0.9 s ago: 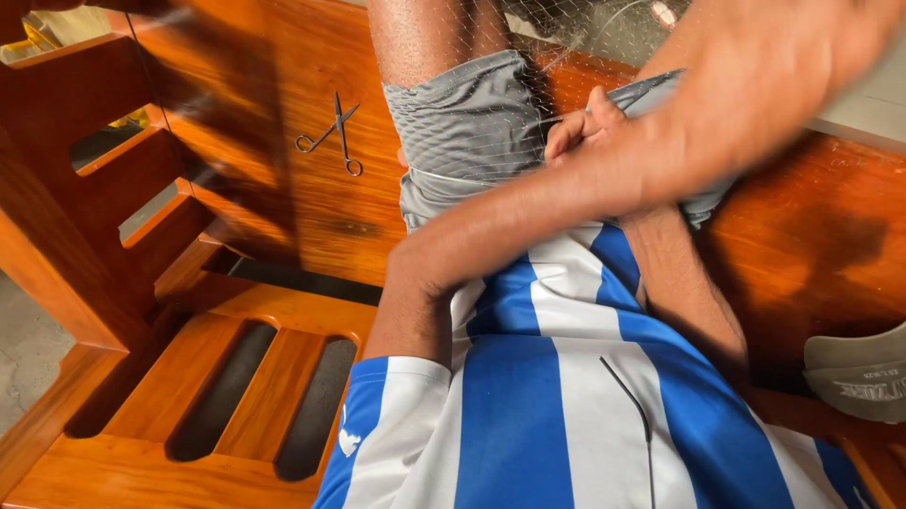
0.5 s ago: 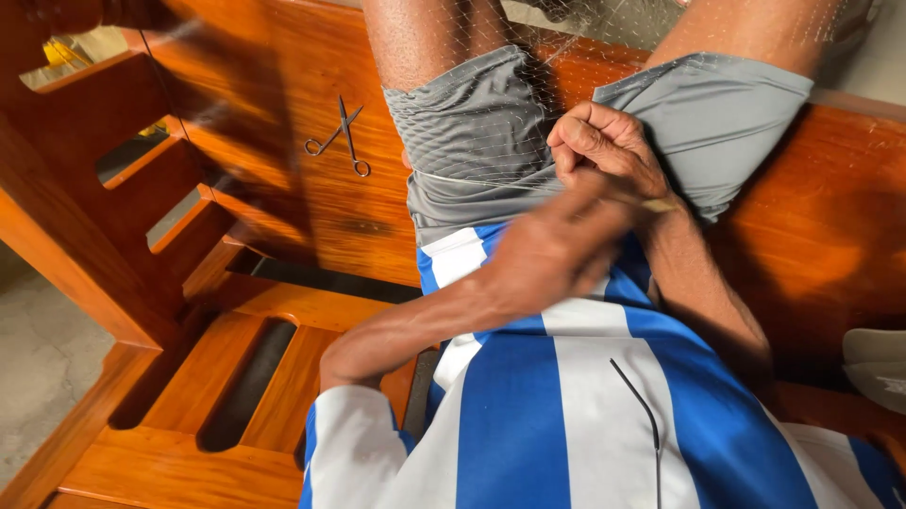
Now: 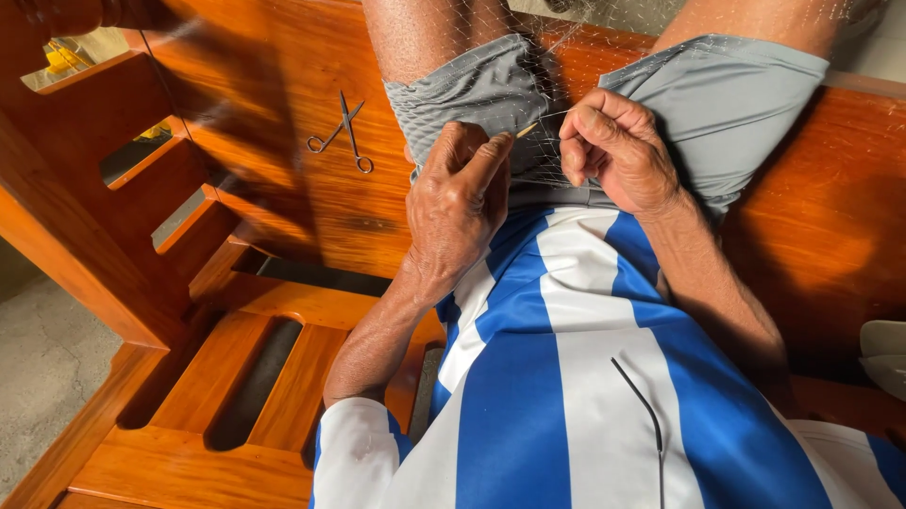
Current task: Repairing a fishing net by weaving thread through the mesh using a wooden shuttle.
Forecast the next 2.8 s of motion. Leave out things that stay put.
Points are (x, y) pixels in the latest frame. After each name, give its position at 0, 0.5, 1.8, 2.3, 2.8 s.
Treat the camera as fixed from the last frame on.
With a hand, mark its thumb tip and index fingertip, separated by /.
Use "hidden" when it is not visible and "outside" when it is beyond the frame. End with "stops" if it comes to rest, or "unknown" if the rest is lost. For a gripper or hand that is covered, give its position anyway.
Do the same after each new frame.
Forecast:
wooden netting shuttle: (521, 133) (554, 124) hidden hidden hidden
clear nylon fishing net: (538, 88) (546, 76) (565, 81) (524, 56) (525, 72)
left hand: (505, 155)/(510, 133) (539, 138)/(545, 122) unknown
right hand: (578, 115)/(568, 136) (576, 107)/(568, 127) (543, 146)/(549, 132) (551, 128)/(554, 113) (572, 95)/(564, 116)

